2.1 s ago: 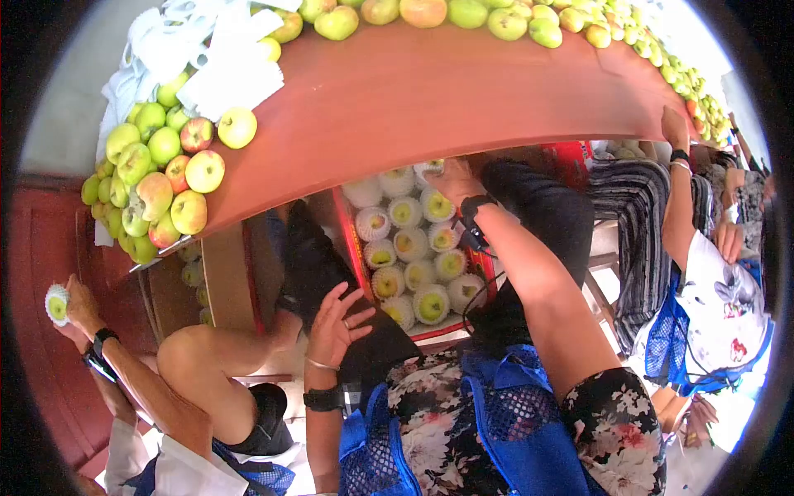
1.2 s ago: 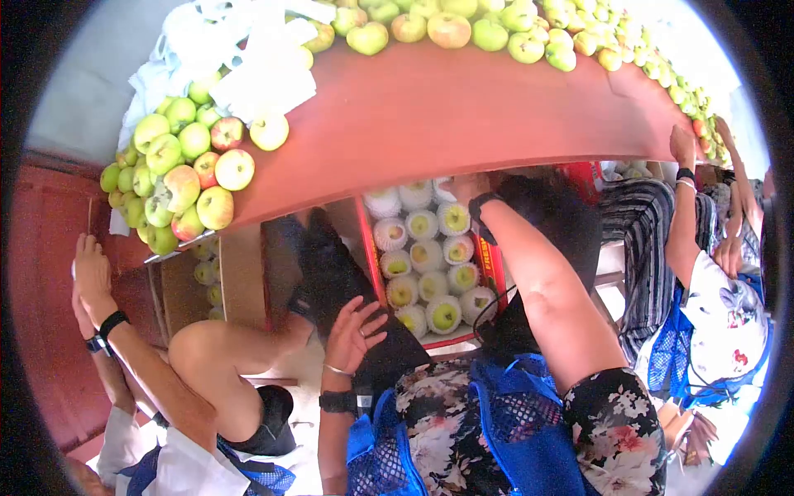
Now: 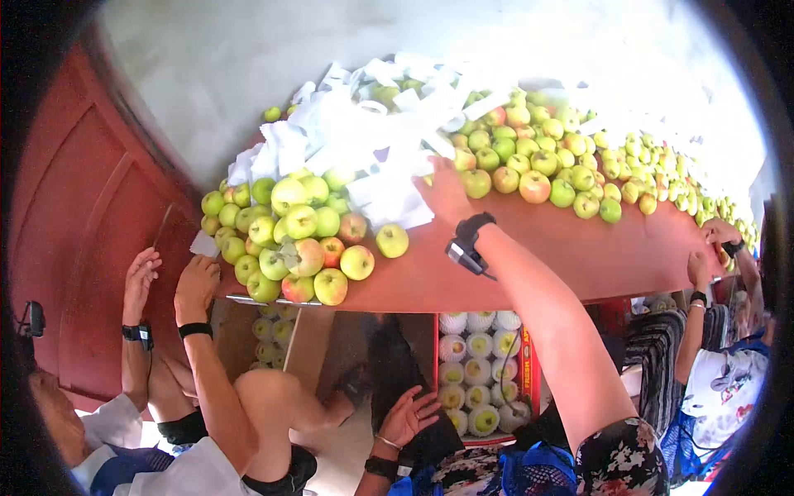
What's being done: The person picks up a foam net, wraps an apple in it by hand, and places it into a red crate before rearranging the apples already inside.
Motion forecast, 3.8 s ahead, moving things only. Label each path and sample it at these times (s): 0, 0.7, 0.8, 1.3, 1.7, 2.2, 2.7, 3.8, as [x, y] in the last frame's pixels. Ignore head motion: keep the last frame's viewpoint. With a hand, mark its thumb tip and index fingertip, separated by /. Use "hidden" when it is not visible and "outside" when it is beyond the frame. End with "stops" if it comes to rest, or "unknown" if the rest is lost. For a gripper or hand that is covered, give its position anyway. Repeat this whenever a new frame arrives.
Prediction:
white foam net: [416, 167] [484, 221] [463, 322] [488, 397] [475, 397] [497, 391] [496, 393] [510, 363]
left hand: [408, 399]/[420, 388] [416, 398]/[410, 377] [434, 402]/[413, 369] [475, 401]/[472, 395] [475, 408]/[472, 402] [482, 399]/[479, 380] [478, 392]/[477, 377] [456, 383]/[456, 375]
right hand: [413, 183]/[425, 156] [487, 242]/[496, 216] [475, 332]/[474, 314] [486, 421]/[492, 395] [494, 404]/[489, 396] [509, 385]/[505, 375] [511, 367]/[505, 366] [519, 387]/[523, 378]

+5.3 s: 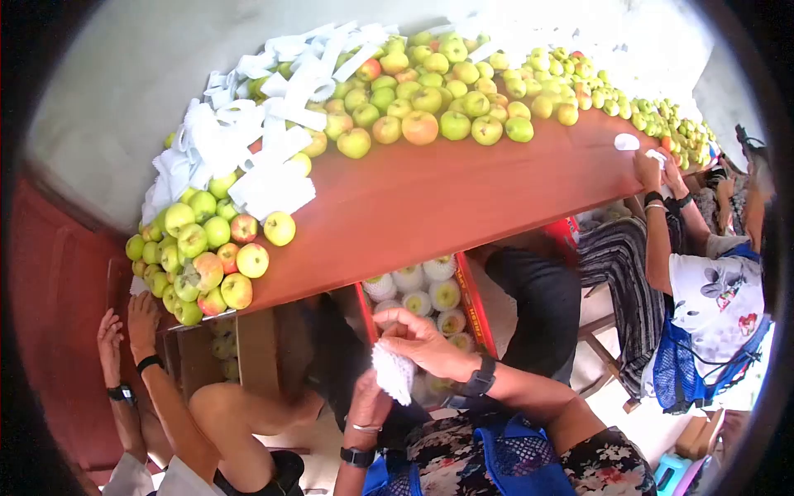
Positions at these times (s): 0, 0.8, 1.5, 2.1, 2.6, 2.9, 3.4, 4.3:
white foam net: [393, 370] [360, 348] [361, 332] [381, 350] [377, 374] [395, 373] [394, 374] [418, 368]
yellow-green apple: hidden hidden [425, 96] [443, 307] [444, 355] [441, 339] [418, 361] [432, 351]
left hand: [377, 376]/[392, 361] [351, 363]/[351, 336] [350, 339]/[355, 323] [372, 347]/[374, 325] [381, 362]/[374, 343] [402, 362]/[396, 341] [402, 368]/[387, 347] [441, 374]/[417, 347]
right hand: [385, 342]/[375, 321] [372, 339]/[364, 331] [431, 105]/[410, 92] [446, 324]/[438, 275] [446, 372]/[443, 327] [445, 361]/[448, 312] [429, 387]/[424, 339] [434, 356]/[426, 337]

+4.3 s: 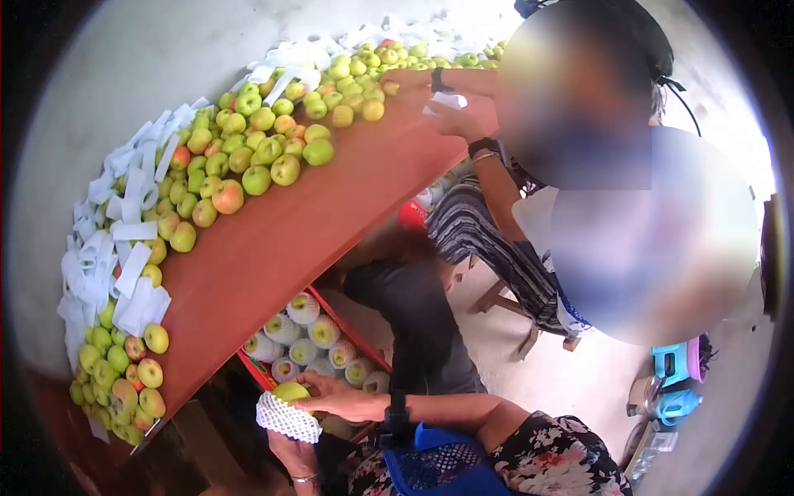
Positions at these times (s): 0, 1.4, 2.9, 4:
white foam net: [287, 418] [290, 415] [284, 407] [283, 401]
yellow-green apple: [292, 399] [294, 402] [291, 415] [286, 409]
left hand: [307, 417]/[278, 401] [310, 410]/[281, 397] [301, 430]/[273, 397] [288, 417]/[264, 400]
right hand: [291, 404]/[286, 388] [290, 410]/[288, 386] [309, 410]/[293, 386] [304, 404]/[294, 378]

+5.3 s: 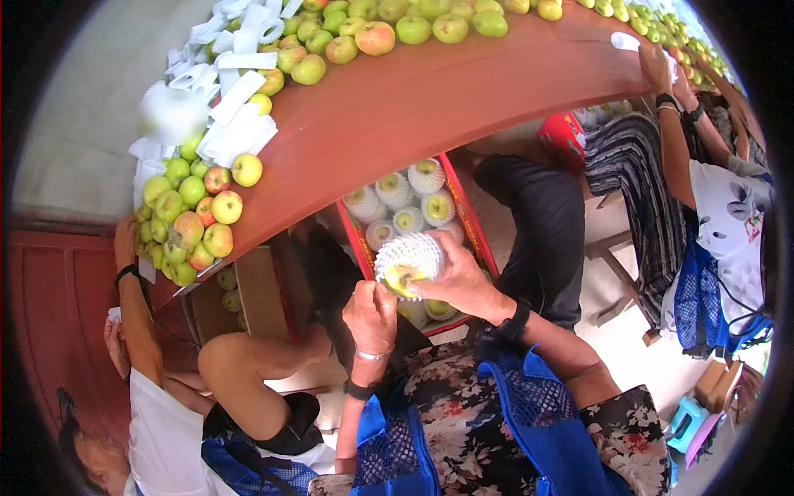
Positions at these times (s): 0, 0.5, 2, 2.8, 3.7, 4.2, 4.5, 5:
white foam net: [408, 260] [409, 260] [424, 293] [413, 290] [397, 285] [390, 277] [399, 274] [385, 311]
yellow-green apple: [406, 270] [407, 268] [425, 299] [417, 297] [400, 293] [395, 283] [405, 278] [390, 311]
left hand: [378, 283]/[375, 289] [388, 289]/[385, 294] [383, 264]/[421, 259] [412, 280]/[418, 267] [360, 272]/[394, 259] [354, 269]/[385, 253] [369, 268]/[389, 253] [362, 296]/[379, 285]
right hand: [412, 286]/[416, 237] [411, 284]/[424, 233] [420, 245]/[422, 258] [428, 260]/[429, 252] [425, 272]/[419, 260] [422, 273]/[412, 257] [408, 298]/[402, 234] [392, 332]/[380, 287]

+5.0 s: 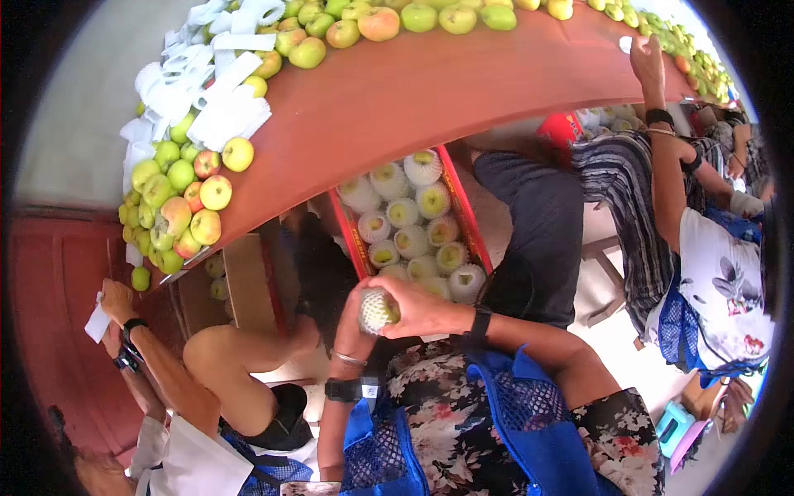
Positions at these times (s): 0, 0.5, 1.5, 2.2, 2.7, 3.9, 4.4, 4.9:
white foam net: [376, 310] [381, 293] [356, 220] [367, 222] [363, 220] [366, 218] hidden hidden
yellow-green apple: [381, 310] [386, 291] [357, 220] [369, 221] [365, 220] [367, 218] hidden hidden
left hand: [354, 294]/[371, 281] [351, 280]/[376, 274] [336, 287]/[347, 277] [367, 407]/[398, 379] [351, 334]/[360, 311] [368, 230]/[364, 216] [379, 225]/[380, 205] [374, 228]/[377, 214]
right hand: [383, 332]/[372, 286] [385, 314]/[378, 269] [361, 232]/[357, 200] [381, 229]/[397, 220] [359, 218]/[376, 212] [375, 224]/[388, 221] [386, 223]/[382, 217] [389, 226]/[390, 216]

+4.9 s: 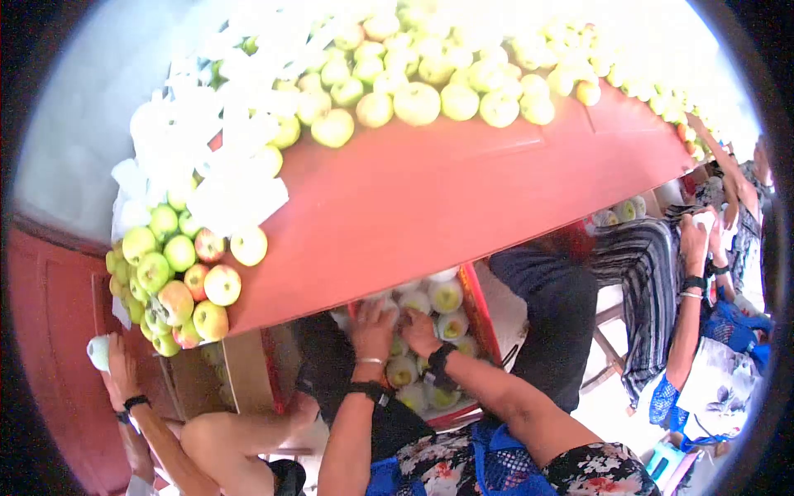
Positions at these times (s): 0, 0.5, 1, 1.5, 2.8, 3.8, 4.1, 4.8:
white foam net: [236, 201] [236, 201] [233, 200] [185, 226] [391, 407] [399, 374] [397, 378] [375, 395]
left hand: [388, 324]/[392, 310] [391, 326]/[392, 303] [254, 247]/[247, 230] [208, 239]/[195, 231] [405, 438]/[396, 431] [379, 393]/[404, 378] [359, 401]/[361, 386] [370, 434]/[382, 396]
right hand: [402, 321]/[402, 310] [404, 317]/[402, 306] [504, 316]/[485, 310] [568, 324]/[555, 314] [426, 432]/[425, 425] [445, 401]/[433, 383] [430, 427]/[430, 410] [411, 442]/[397, 426]

